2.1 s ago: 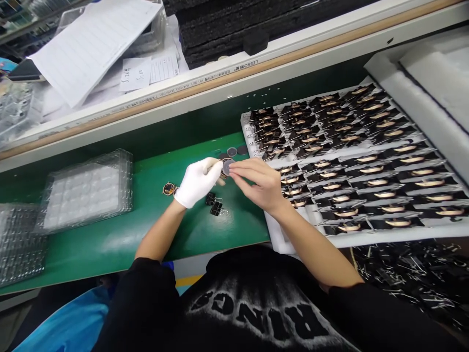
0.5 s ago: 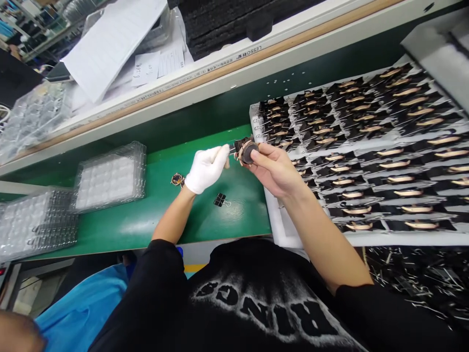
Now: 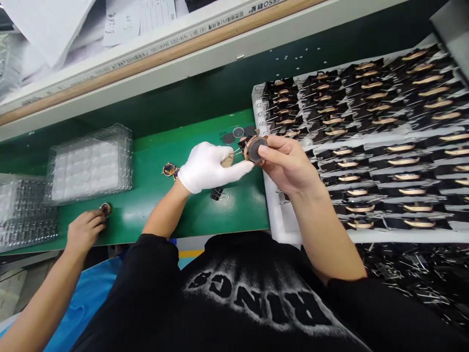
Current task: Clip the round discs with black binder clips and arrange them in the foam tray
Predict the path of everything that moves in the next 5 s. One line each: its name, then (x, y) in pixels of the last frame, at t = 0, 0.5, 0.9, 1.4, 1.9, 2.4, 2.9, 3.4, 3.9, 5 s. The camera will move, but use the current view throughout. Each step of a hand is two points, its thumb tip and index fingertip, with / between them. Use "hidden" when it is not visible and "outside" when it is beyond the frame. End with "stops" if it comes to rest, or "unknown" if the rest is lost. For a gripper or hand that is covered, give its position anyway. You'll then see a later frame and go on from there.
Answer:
rose-gold watch case with dark disc: (255, 150) (275, 125) (271, 128) (264, 132) (280, 126) (249, 161) (249, 167) (255, 184) (226, 173) (224, 166)
black binder clip: (243, 145) (257, 145) (256, 146) (253, 145) (277, 143) (245, 171) (250, 182) (251, 198) hidden hidden
black binder clip: (217, 194) (217, 194) (217, 194) (217, 194) (218, 193) (236, 144) (232, 159) (220, 170) (210, 166) (210, 166)
left hand: (249, 162)/(218, 166) (255, 159)/(237, 172) (253, 158)/(237, 176) (252, 155)/(237, 175) (230, 198)/(215, 188) (217, 131)/(212, 153) (228, 165)/(205, 172) (222, 162)/(204, 180) (207, 118)/(203, 128) (204, 128)/(201, 129)
right hand: (256, 149)/(255, 155) (280, 122)/(261, 123) (271, 125)/(259, 124) (263, 130)/(251, 126) (282, 123)/(264, 124) (248, 154)/(242, 149) (242, 169)/(239, 164) (244, 188)/(242, 190) (225, 185)/(224, 166) (221, 173)/(221, 160)

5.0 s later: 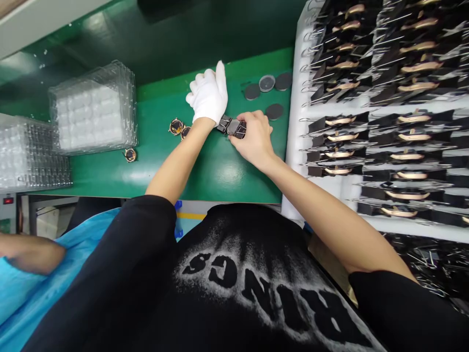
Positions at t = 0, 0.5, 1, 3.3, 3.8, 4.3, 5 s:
handful of black binder clips: hidden hidden hidden hidden hidden (395, 231) (412, 242)
left hand: (219, 74)/(215, 76) (222, 69)/(216, 78) (217, 47)/(230, 84) (404, 238)/(396, 224) unknown
right hand: (233, 137)/(236, 121) (230, 137)/(233, 121) (228, 129)/(233, 122) (392, 239)/(415, 244) (401, 236)/(409, 241) (416, 235)/(410, 238) (448, 251)/(440, 252)

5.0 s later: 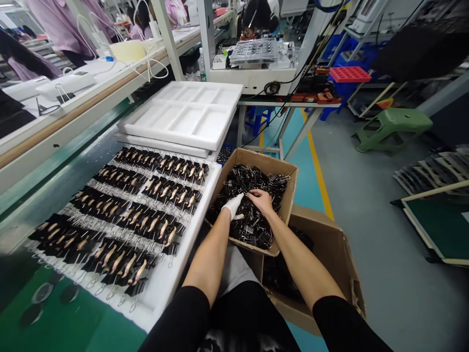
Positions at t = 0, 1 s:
handful of black binder clips: (246, 200) (214, 194)
left hand: (244, 193)/(243, 200) (209, 180)/(203, 182)
right hand: (249, 191)/(251, 191) (222, 193)/(220, 194)

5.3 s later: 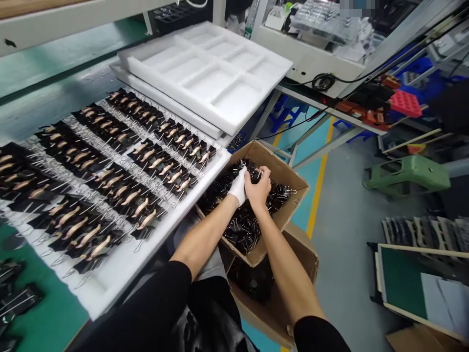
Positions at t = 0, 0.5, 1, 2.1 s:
handful of black binder clips: (254, 173) (258, 191) outside outside
right hand: (248, 174)/(258, 169) (240, 205)/(282, 200) unknown

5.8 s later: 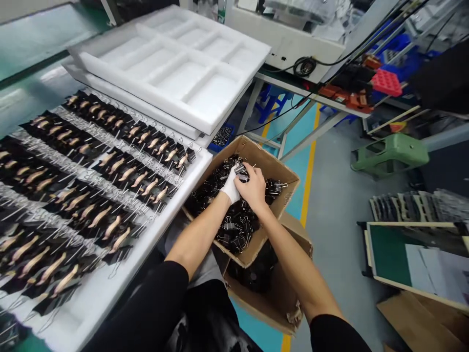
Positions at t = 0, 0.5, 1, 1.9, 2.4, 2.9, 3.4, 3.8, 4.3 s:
handful of black binder clips: (243, 173) (269, 203) outside outside outside hidden hidden hidden hidden
left hand: (239, 168)/(251, 167) (263, 170)/(278, 179) unknown
right hand: (239, 178)/(244, 165) (248, 207)/(269, 178) unknown

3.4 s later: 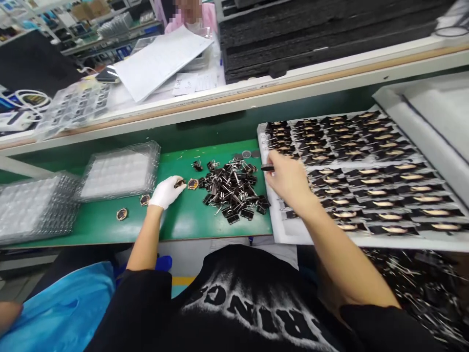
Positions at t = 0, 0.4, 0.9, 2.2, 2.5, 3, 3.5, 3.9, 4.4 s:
rose-gold watch case: (180, 183) (214, 183) (274, 195) (255, 220) (245, 223) (236, 218) (239, 210) (260, 213) (288, 200)
dark round disc: (267, 168) (257, 183) (271, 200) (259, 221) (257, 222) (258, 214) (252, 212) (265, 217) (286, 201)
black binder clip: hidden hidden hidden hidden hidden (193, 173) (245, 200) (259, 202) (262, 202)
left hand: (185, 186)/(183, 181) (211, 179)/(211, 173) (264, 197)/(268, 187) (203, 182)/(201, 182) (205, 184)/(203, 182) (195, 173)/(194, 176) (244, 211)/(229, 214) (256, 212)/(234, 215) (255, 211)/(237, 214)
right hand: (272, 170)/(265, 165) (264, 190)/(254, 174) (278, 207)/(277, 198) (260, 223)/(257, 220) (257, 224)/(255, 218) (254, 212)/(251, 210) (253, 209)/(248, 209) (265, 217)/(262, 211) (289, 201)/(282, 199)

